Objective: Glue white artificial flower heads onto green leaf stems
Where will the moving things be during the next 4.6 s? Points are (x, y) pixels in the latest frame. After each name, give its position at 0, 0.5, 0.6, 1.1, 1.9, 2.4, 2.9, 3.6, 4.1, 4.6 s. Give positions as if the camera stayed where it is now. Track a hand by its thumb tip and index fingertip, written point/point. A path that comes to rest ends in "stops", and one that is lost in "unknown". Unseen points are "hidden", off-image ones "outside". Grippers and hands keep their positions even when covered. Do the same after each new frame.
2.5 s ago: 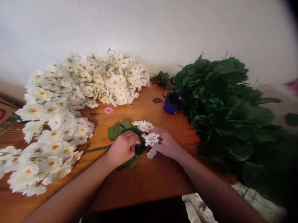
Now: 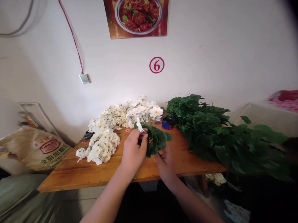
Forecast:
leafy stem with white flowers: (150, 131) (149, 130) (148, 131) (145, 131) (140, 132) (138, 133) (135, 133) (139, 124) stops
white flower sprig: hidden hidden hidden hidden hidden (109, 134) (118, 125) (148, 123) (146, 131) (144, 142)
left hand: (147, 138)/(148, 134) (152, 141)/(152, 142) (152, 143)/(153, 143) (147, 140)/(147, 140) (143, 138)/(144, 138) unknown
right hand: (153, 150)/(155, 145) (152, 150)/(154, 152) (152, 149)/(153, 154) (149, 144)/(149, 152) (141, 143)/(139, 148) (113, 138)/(109, 139) (124, 123)/(122, 120) (144, 128)/(145, 130) (152, 129)/(149, 126) (146, 137)/(146, 139)

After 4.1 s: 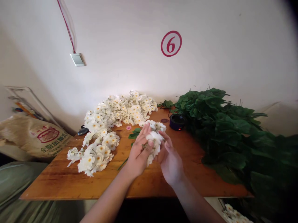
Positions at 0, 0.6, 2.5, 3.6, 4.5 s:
leafy stem with white flowers: (141, 132) (141, 132) (141, 132) (145, 133) (145, 136)
white flower sprig: (154, 144) (152, 163) (169, 131) (178, 116) (159, 128)
right hand: (163, 142)/(158, 136) (155, 156)/(153, 157) (170, 132)/(173, 129) (178, 114)/(177, 115) (161, 126)/(162, 124)

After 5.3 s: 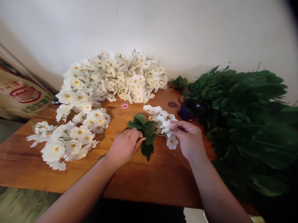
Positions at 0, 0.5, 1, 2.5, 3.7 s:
white flower sprig: (166, 126) (166, 126) (164, 127) (159, 133) hidden
left hand: (144, 139)/(140, 139) (144, 139)/(140, 139) (143, 139)/(141, 139) (140, 141)/(140, 146) unknown
right hand: (169, 126)/(171, 122) (169, 126)/(170, 122) (168, 126)/(168, 122) (150, 141)/(154, 143) outside

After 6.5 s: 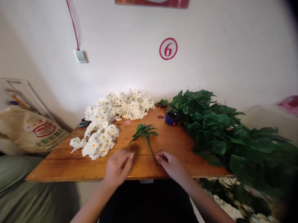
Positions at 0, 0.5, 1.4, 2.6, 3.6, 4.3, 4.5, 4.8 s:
white flower sprig: (78, 144) (79, 143) (153, 149) (171, 158) (176, 156) (173, 158) (170, 157) (154, 159)
bunch of white flower heads: (99, 145) (99, 145) (99, 145) (99, 145) (118, 142) hidden hidden hidden
small white flower sprig: hidden hidden hidden hidden hidden (123, 120) (131, 124) (130, 127)
left hand: (131, 157)/(133, 157) (98, 151)/(97, 147) (144, 161)/(149, 151) (124, 128)/(124, 123) (116, 148)/(112, 151) (128, 127)/(126, 126) (130, 127)/(130, 126) (158, 176)/(159, 165)
right hand: (157, 156)/(156, 159) (156, 161)/(154, 164) (153, 151)/(149, 142) (173, 144)/(164, 145) (178, 145)/(175, 145) (175, 146)/(171, 146) (177, 146)/(169, 143) (169, 150)/(158, 146)

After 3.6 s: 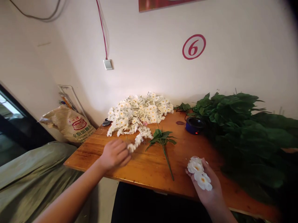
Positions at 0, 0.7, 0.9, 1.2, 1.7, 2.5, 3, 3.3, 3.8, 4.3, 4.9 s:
white flower sprig: (199, 173) (195, 176) (191, 175) (172, 173) (159, 170) (176, 171) (171, 174) (165, 169) (167, 166) (171, 150) (201, 110)
small white flower sprig: hidden (140, 122) (147, 127) (146, 130) stops
left hand: (132, 150)/(128, 153) (145, 129)/(143, 128) (147, 130)/(146, 129) (175, 193)/(176, 179) (162, 169)/(158, 155) (169, 170)/(172, 153) (174, 170)/(176, 153) (158, 151)/(168, 154) (165, 155)/(166, 151) (169, 152)/(170, 135) (159, 123)/(154, 130)
right hand: (202, 160)/(198, 159) (198, 161)/(192, 159) (201, 161)/(190, 155) (190, 166)/(177, 156) (153, 188)/(162, 164) (169, 164)/(163, 157) (169, 165)/(162, 161) (160, 168)/(161, 160) (167, 170)/(164, 166) (165, 155)/(163, 154) (205, 110)/(200, 111)

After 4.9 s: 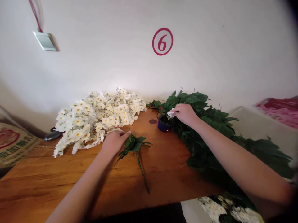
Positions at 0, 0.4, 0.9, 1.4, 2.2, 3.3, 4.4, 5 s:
green leaf stem: (134, 147) (134, 147) (136, 151) (133, 166) (134, 173) stops
white flower sprig: (171, 114) (167, 117) (171, 113) (165, 124) (158, 140) stops
left hand: (129, 132)/(125, 141) (131, 133)/(130, 135) (133, 133)/(133, 134) (140, 148)/(140, 147) (143, 154)/(143, 155) stops
right hand: (174, 112)/(170, 114) (169, 116)/(166, 118) (172, 112)/(169, 114) (166, 123)/(167, 121) (159, 140)/(160, 139) stops

